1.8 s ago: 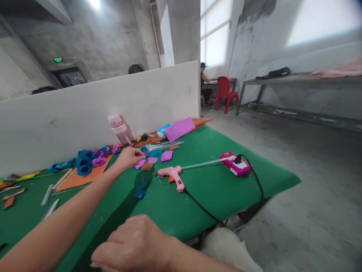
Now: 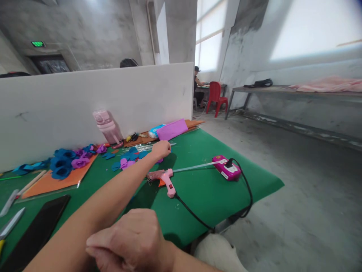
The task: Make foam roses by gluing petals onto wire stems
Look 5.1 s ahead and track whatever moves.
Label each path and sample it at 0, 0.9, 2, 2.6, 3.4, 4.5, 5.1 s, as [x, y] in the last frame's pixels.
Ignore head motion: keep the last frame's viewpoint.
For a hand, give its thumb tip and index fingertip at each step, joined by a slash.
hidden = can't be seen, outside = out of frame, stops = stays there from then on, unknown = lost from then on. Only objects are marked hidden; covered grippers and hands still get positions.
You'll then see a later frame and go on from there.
pink hot glue gun: [165, 178] [165, 178] [165, 178] [163, 179] [131, 204] [121, 224] [120, 226]
blue foam petal: hidden [95, 197] [107, 221] [109, 234] [105, 239] stops
left hand: [169, 152]/[170, 152] [91, 201]/[93, 201] [106, 214]/[106, 217] [110, 226]/[108, 231] [107, 230]/[104, 235] [102, 235]/[100, 238] [102, 235]/[103, 236]
right hand: [90, 258]/[84, 250] [120, 197]/[118, 199] [117, 206]/[123, 208] [167, 187]/[172, 190] [127, 227]/[130, 208] [122, 241]/[125, 240] [120, 242]/[124, 242]

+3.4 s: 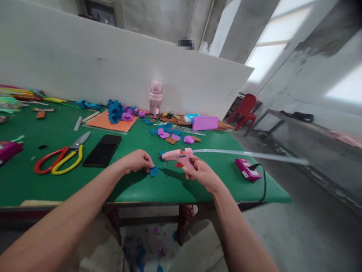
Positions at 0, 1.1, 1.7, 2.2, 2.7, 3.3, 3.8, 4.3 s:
pink hot glue gun: [181, 156] [173, 165] [171, 167] [171, 166] [171, 165] [171, 166] stops
left hand: [157, 166]/[152, 169] [150, 169]/[149, 169] stops
right hand: [182, 167]/[179, 158] [178, 173]/[174, 176] [175, 174]/[172, 177] [174, 174]/[172, 177] [174, 174]/[172, 176] [175, 173]/[174, 177] stops

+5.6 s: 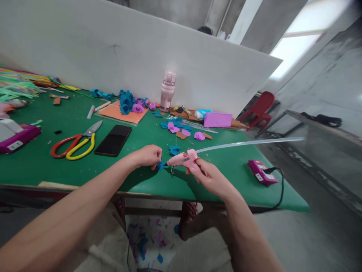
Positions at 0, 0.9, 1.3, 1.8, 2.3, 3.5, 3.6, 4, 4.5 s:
pink hot glue gun: [186, 159] [181, 162] [180, 162] [183, 161] [181, 161] [207, 156] [211, 157] [207, 156] [219, 157]
left hand: [159, 162]/[159, 163] [159, 162]/[160, 163] [159, 162]/[160, 163] [159, 163]/[159, 163] [159, 162]/[160, 163] [162, 162]/[161, 163] [164, 161]/[161, 162] [170, 160]/[164, 161] [167, 154]/[161, 155]
right hand: [190, 167]/[188, 171] [185, 169]/[184, 174] [185, 170]/[183, 174] [188, 169]/[185, 171] [186, 169]/[184, 173] [205, 166]/[204, 160] [209, 165]/[208, 161] [204, 159]/[207, 164] [183, 168]/[177, 150]

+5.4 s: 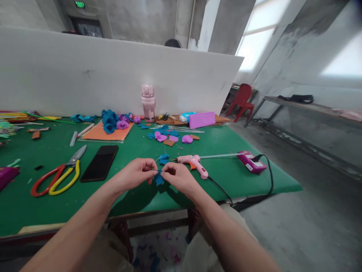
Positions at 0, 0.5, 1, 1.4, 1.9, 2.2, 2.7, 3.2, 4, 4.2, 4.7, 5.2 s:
blue foam petal: [159, 178] [175, 154] [173, 155] [172, 156] [172, 156] [172, 155] [171, 157] [171, 157] [173, 157] [174, 157] [168, 155] [166, 154]
left hand: [160, 171]/[157, 173] [166, 163]/[164, 166] [171, 169]/[170, 173] [172, 168]/[170, 173] [172, 169]/[170, 172] [172, 169]/[170, 173] [172, 169]/[170, 173] [172, 169]/[170, 174] [172, 169]/[171, 173] [173, 169]/[172, 174] [172, 168]/[170, 171] [171, 166]/[169, 170]
right hand: [162, 173]/[163, 176] [179, 153]/[181, 155] [177, 152]/[178, 155] [176, 153]/[178, 156] [175, 153]/[177, 157] [175, 155]/[175, 155] [173, 153]/[173, 155] [174, 154]/[172, 155] [165, 163]/[169, 154] [167, 161]/[169, 155] [165, 162]/[167, 154] [162, 165]/[165, 160]

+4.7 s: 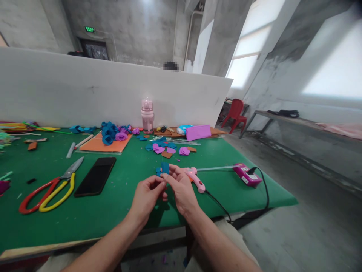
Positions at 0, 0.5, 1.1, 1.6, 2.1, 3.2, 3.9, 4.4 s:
blue foam petal: [166, 168] [164, 167] [167, 166] [160, 172] [157, 172] [160, 170] stops
thin wire stem: [163, 172] [163, 174] [164, 174] [159, 179] stops
left hand: [169, 182]/[167, 185] [169, 179]/[167, 183] [166, 179]/[164, 177] [160, 175]/[157, 179] [156, 175]/[152, 181] [160, 175]/[159, 177] stops
right hand: [163, 175]/[165, 167] [160, 178]/[163, 173] [165, 174]/[164, 173] [159, 180]/[160, 179] [156, 182]/[159, 181] [160, 178]/[163, 180] [158, 177]/[161, 181] [159, 178]/[159, 183]

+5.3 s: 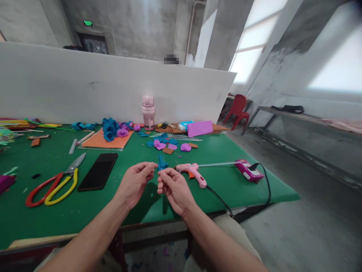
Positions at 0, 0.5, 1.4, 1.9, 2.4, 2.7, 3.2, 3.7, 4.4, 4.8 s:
blue foam petal: [161, 162] [160, 164] [157, 162] [154, 163] [153, 162] [159, 161] [154, 161] [152, 160] [157, 157] [167, 153]
thin wire stem: [159, 172] [158, 173] [157, 173] [154, 173] [154, 173] [159, 171] [156, 171] [153, 172] [157, 170] [166, 164]
left hand: [157, 165]/[158, 168] [160, 168]/[159, 172] [159, 169]/[155, 174] [159, 169]/[153, 171] [159, 168]/[152, 171] [157, 165]/[153, 167] [159, 167]/[158, 168] [157, 168]/[151, 172] [152, 165]/[155, 169] [149, 163]/[149, 169]
right hand: [162, 173]/[161, 175] [160, 175]/[160, 178] [158, 178]/[157, 181] [155, 180]/[156, 180] [155, 181]/[155, 182] [159, 176]/[159, 178] [156, 178]/[157, 181] [155, 182]/[155, 184] [157, 179]/[157, 183] [163, 172]/[163, 174]

